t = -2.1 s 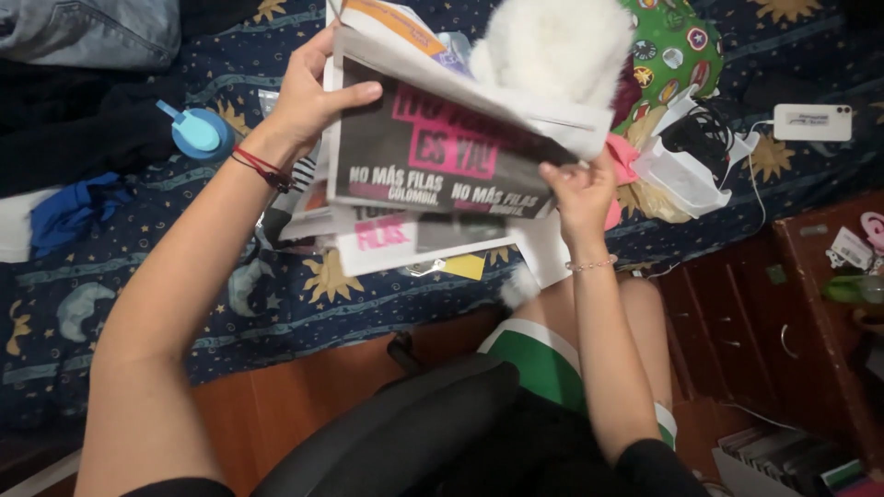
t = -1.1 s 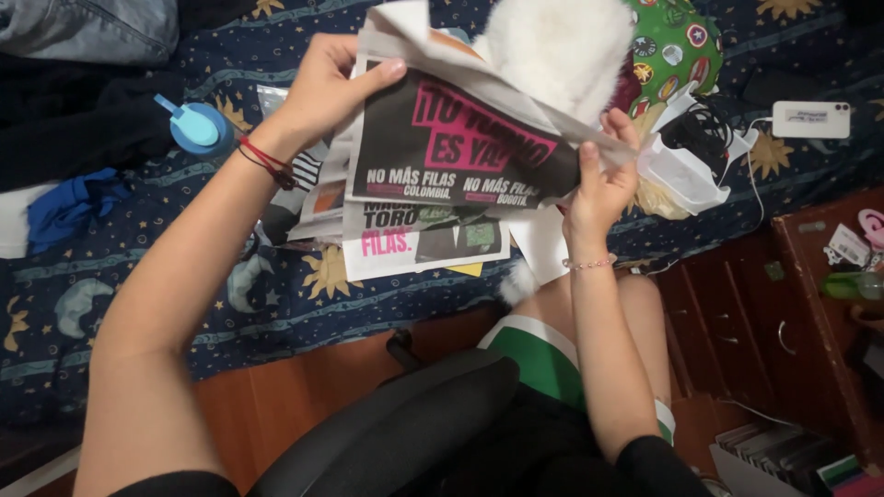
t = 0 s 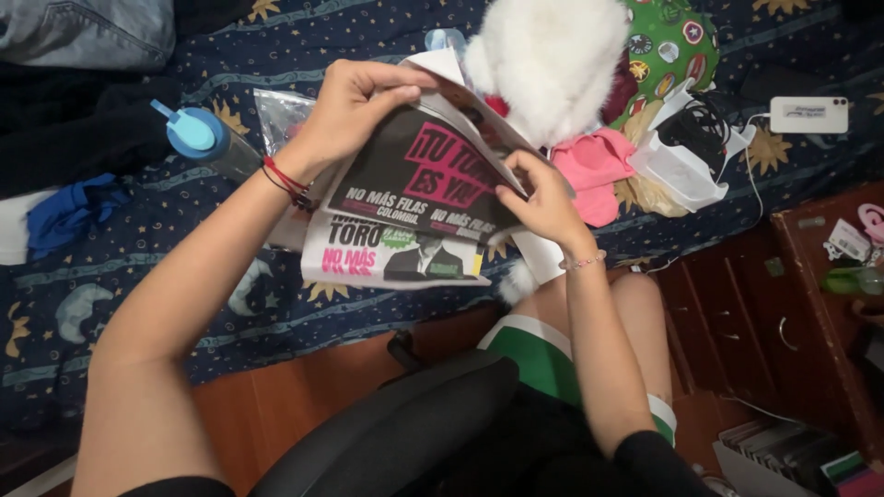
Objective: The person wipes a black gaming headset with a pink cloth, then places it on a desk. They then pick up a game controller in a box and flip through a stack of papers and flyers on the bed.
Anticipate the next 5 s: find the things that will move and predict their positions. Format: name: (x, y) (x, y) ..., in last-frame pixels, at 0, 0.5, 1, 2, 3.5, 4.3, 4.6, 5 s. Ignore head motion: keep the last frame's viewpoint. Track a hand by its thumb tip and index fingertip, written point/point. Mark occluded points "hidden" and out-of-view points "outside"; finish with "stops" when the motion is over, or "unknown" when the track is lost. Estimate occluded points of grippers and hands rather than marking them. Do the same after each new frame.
folded newspaper flyers: (421, 179) (422, 176) (431, 190) (434, 190) (528, 153) (481, 137) (480, 147) (474, 133)
left hand: (418, 84)/(432, 84) (408, 83)/(422, 82) (408, 85)/(420, 83) (413, 89)/(424, 85) (478, 124)/(481, 64) (422, 34)/outside (390, 1)/outside outside
right hand: (497, 186)/(502, 180) (500, 201)/(514, 186) (534, 168)/(540, 157) (525, 178)/(541, 176) (563, 143)/(574, 161) (578, 136)/(648, 117) (580, 146)/(583, 152) (526, 191)/(537, 156)

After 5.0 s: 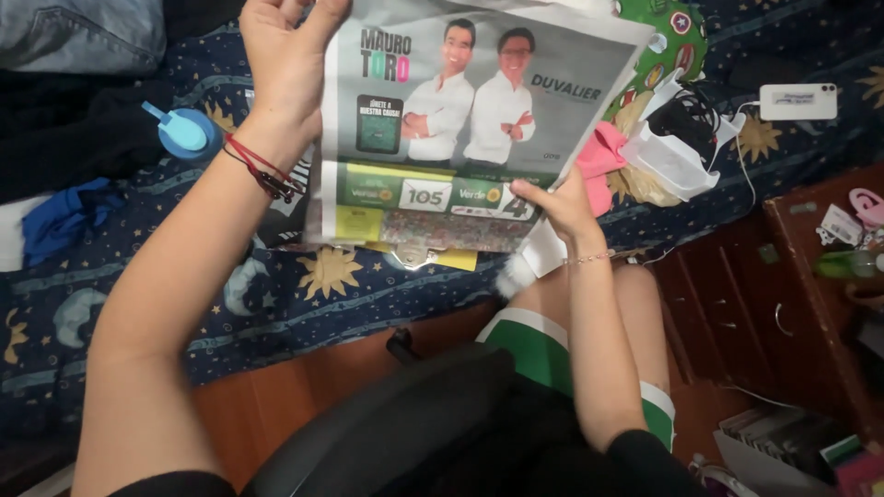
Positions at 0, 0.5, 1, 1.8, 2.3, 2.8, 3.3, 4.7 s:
folded newspaper flyers: (463, 124) (502, 120) (466, 180) (442, 106) (487, 126) (475, 141) (463, 164) (541, 140)
left hand: outside (406, 124)/(400, 107) (404, 106)/(407, 83) (417, 107)/(421, 85) (466, 246)/(491, 182) (452, 166)/(435, 143) (434, 164)/(434, 140) (387, 101)/(410, 110)
right hand: (516, 181)/(527, 147) (540, 157)/(557, 133) (554, 152)/(562, 136) (563, 147)/(563, 134) (492, 174)/(493, 154) (490, 182)/(500, 163) (504, 173)/(503, 161) (525, 173)/(540, 150)

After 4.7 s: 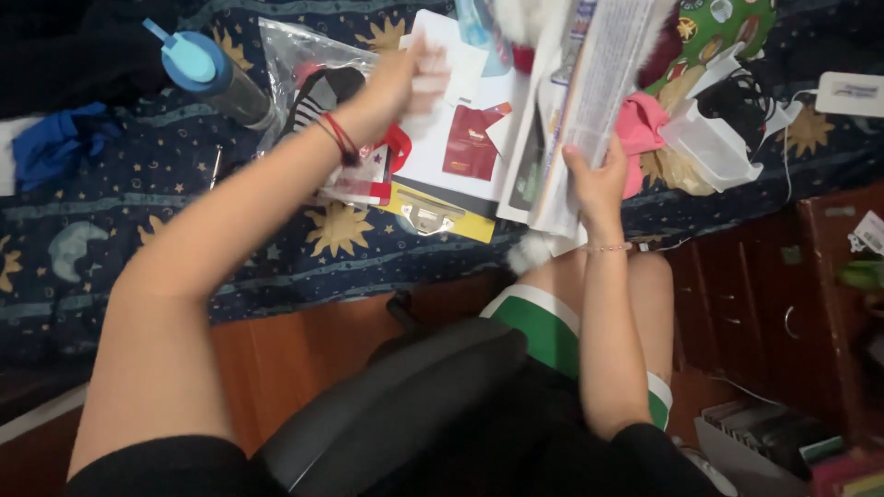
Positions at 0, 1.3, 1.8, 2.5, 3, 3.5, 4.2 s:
folded newspaper flyers: (587, 110) (440, 104) (438, 110) (438, 110) (423, 112) (301, 89) (315, 83)
water bottle with blue lid: (214, 77) (214, 77) (172, 79) (100, 81) stops
clear plastic bag with red lanyard: (331, 110) (331, 110) (307, 108) (222, 102) (208, 84) stops
black and gray striped sock: (320, 104) (320, 104) (320, 104) (235, 108) (228, 129) stops
left hand: (423, 48)/(446, 62) (375, 152)/(378, 127) unknown
right hand: (562, 146)/(581, 121) (430, 151)/(438, 111) (353, 165)/(374, 114) (332, 152)/(342, 106) (425, 144)/(460, 88) (324, 140)/(352, 81) (399, 184)/(393, 153)

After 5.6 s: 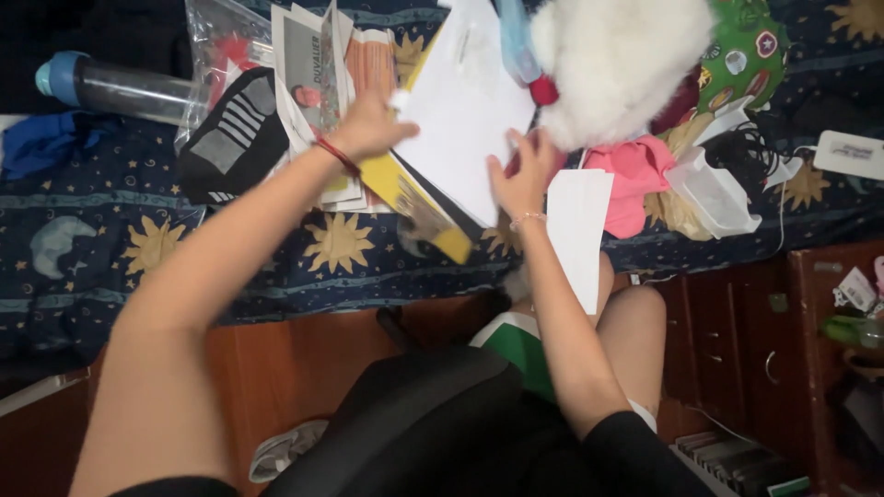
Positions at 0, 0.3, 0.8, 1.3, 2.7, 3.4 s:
yellow clipboard: (421, 193) (306, 148) (361, 162) (662, 354) (618, 343) (618, 343)
stack of white paper sheets: (463, 117) (398, 105) (458, 76) (806, 295) (675, 366) (824, 370)
dark red passport: (525, 155) (528, 177) stops
left hand: (421, 136)/(402, 114) (340, 86)/(320, 43) (358, 50)/(330, 16) (806, 226)/(775, 181) (707, 331)/(715, 305) (814, 389)/(789, 283)
right hand: (497, 157)/(516, 130) (456, 146)/(470, 127) (505, 115)/(494, 97) (773, 349)/(807, 329) (737, 400)/(792, 389) (754, 460)/(770, 439)

